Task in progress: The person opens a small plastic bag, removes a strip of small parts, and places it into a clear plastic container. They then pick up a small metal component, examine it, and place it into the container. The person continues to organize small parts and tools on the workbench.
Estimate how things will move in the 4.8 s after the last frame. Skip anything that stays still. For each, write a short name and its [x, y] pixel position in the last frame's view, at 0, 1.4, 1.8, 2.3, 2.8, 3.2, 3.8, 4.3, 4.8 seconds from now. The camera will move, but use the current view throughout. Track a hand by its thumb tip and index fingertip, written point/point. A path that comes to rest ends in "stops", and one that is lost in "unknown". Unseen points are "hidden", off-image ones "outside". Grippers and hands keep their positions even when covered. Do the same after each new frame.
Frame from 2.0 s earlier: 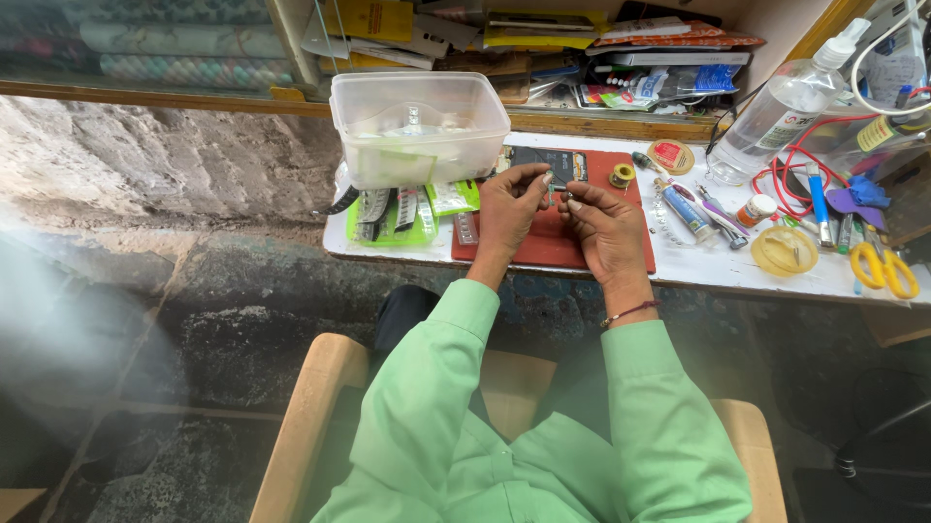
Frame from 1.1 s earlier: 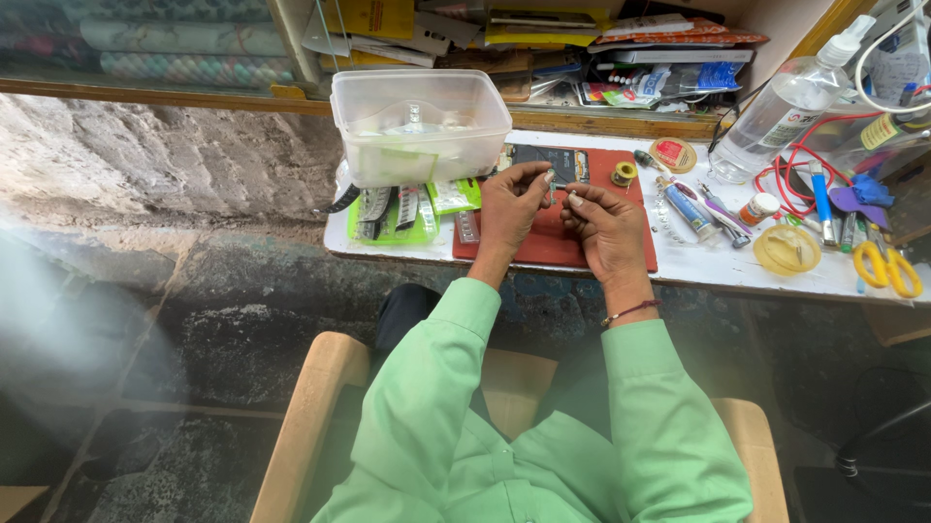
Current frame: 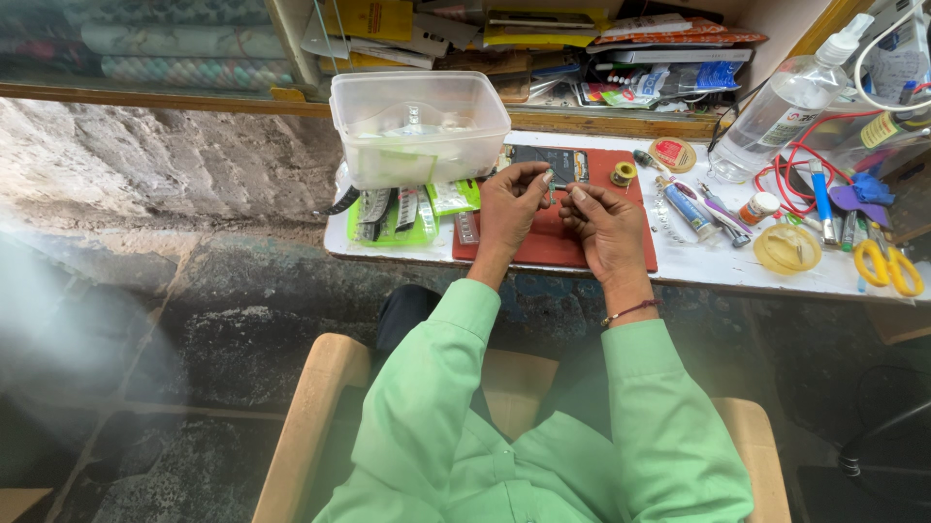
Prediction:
small green circuit board: [551, 186] [551, 186] [552, 188] [553, 194] [554, 200] stops
tiny silvery component: [563, 187] [563, 188] [567, 187] [566, 187] [568, 189] [577, 188] [594, 205] [608, 220] hidden
left hand: [550, 176]/[548, 166] [549, 175]/[547, 165] [552, 177]/[550, 170] [551, 190]/[548, 188] [556, 189]/[552, 189] [548, 212]/[548, 209] [377, 278]/[377, 274] [525, 282]/[525, 278] [642, 223]/[618, 200]
right hand: [580, 195]/[574, 188] [569, 206]/[573, 187] [580, 194]/[579, 186] [580, 194]/[578, 186] [579, 194]/[578, 187] [582, 193]/[578, 185] [578, 212]/[577, 209] [693, 248]/[688, 241] [670, 259]/[668, 254]

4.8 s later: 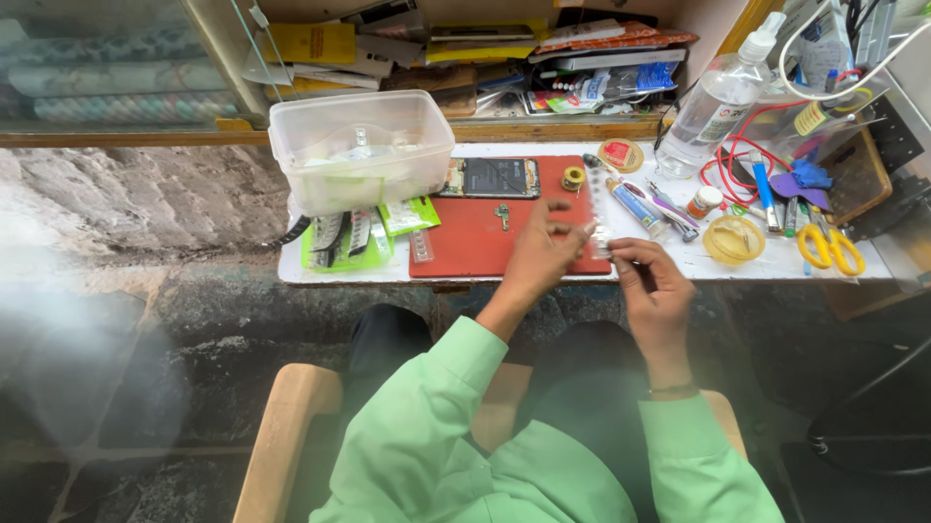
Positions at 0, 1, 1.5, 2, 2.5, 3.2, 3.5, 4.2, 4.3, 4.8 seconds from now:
long clear strip of small parts: [598, 212] [534, 204] [540, 229] [533, 236] [528, 245] stops
left hand: [591, 227]/[568, 205] [530, 206]/[537, 204] [515, 186]/[525, 190] [520, 212]/[524, 196] [520, 219]/[522, 199] [519, 221]/[523, 204] [518, 220]/[521, 200] [521, 218]/[520, 212] stops
right hand: [618, 260]/[616, 255] [552, 239]/[548, 227] [550, 205]/[546, 199] [537, 226]/[531, 219] [530, 232]/[523, 226] [530, 234]/[525, 227] [530, 234]/[525, 227] [539, 225]/[535, 216] [543, 207]/[539, 196] [533, 206]/[530, 201]

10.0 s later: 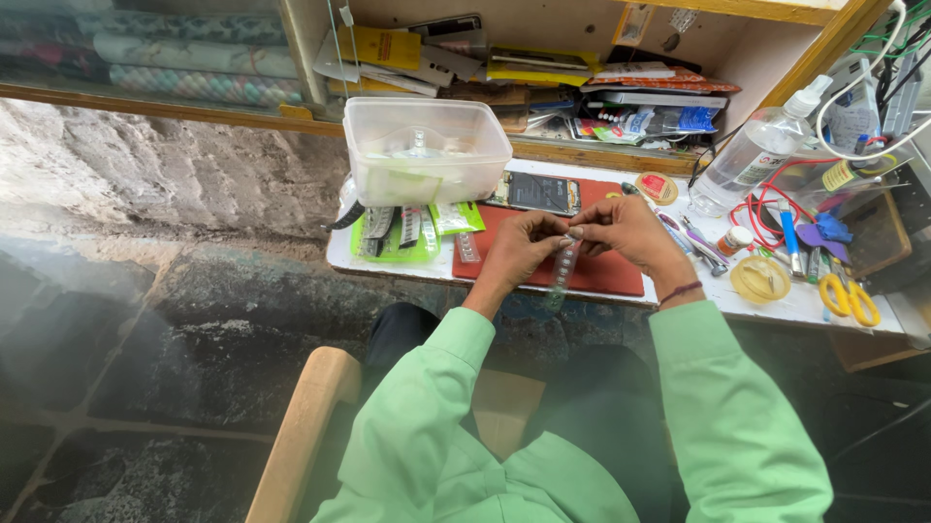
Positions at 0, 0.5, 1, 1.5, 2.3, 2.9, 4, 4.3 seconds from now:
clear plastic container: [426, 151] [426, 151] [426, 151] [426, 151] [426, 151] [426, 151] [460, 174] [561, 194]
left hand: [565, 242]/[566, 231] [567, 241]/[560, 220] [565, 240]/[560, 218] [566, 236]/[559, 216] [552, 222]/[545, 216] [414, 184]/[363, 133] [380, 234]/[368, 214] [484, 253]/[478, 238]
right hand: [578, 231]/[572, 226] [575, 235]/[571, 232] [577, 231]/[571, 227] [575, 229]/[572, 216] [562, 255]/[575, 222] [581, 239]/[588, 230] [575, 186]/[570, 175] [684, 322]/[683, 316]

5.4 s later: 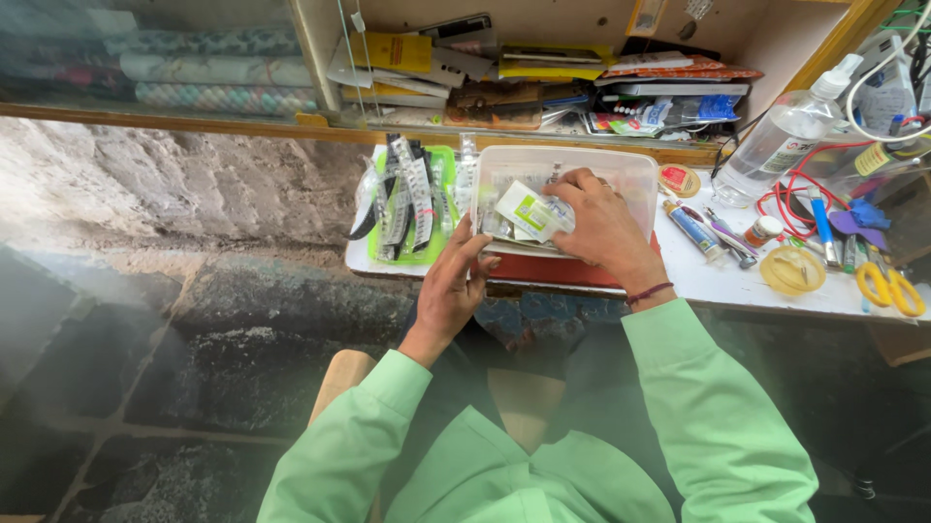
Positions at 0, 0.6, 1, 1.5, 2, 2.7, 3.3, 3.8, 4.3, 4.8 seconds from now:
small clear plastic bag of parts: [564, 208] [611, 178] [623, 175] [700, 184] [570, 180] [655, 172] [736, 183] [561, 217] hidden hidden
strip of metal connectors: hidden hidden hidden [602, 206] [605, 196] [610, 181] [732, 171] [554, 211] hidden hidden
white packet with green label: [529, 212] [529, 212] [529, 212] [529, 212] [529, 212] [529, 212] [529, 212] [529, 212] [550, 207] [528, 206]
right hand: [557, 234]/[546, 194] [608, 183]/[608, 156] [617, 176]/[619, 153] [662, 195]/[703, 159] [548, 193]/[570, 170] [615, 166]/[632, 159] [721, 176]/[734, 167] [561, 237]/[575, 208] [564, 229]/[576, 197] [511, 214]/[514, 191]

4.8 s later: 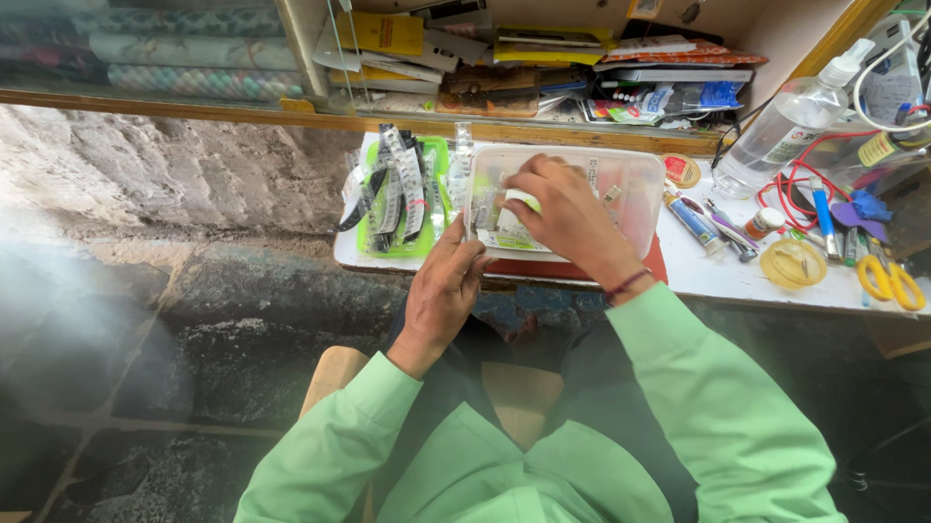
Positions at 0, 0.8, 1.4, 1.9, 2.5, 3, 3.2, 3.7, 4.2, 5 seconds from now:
clear plastic container: [564, 203] [561, 201] [563, 192] [563, 193] [564, 193] [564, 192] [564, 192] [563, 191] [560, 192] [580, 160]
white packet with green label: [522, 202] [541, 212] stops
short clear blister piece: hidden [567, 189] [622, 186] [623, 185] [615, 186] [619, 187] [612, 185] [605, 184] [594, 185] [451, 154]
left hand: [489, 257]/[479, 246] [486, 258]/[479, 241] [489, 260]/[486, 220] [488, 261]/[486, 220] [487, 261]/[487, 221] [486, 261]/[486, 221] [485, 262]/[485, 221] [486, 261]/[485, 220] [538, 238]/[538, 187] [439, 157]/[448, 148]
right hand: [505, 209]/[507, 185] [561, 188]/[566, 173] [630, 187]/[629, 165] [630, 194]/[628, 167] [632, 196]/[628, 170] [627, 197]/[630, 169] [619, 199]/[628, 172] [626, 174]/[620, 181] [610, 175]/[607, 184] [566, 234]/[585, 225]

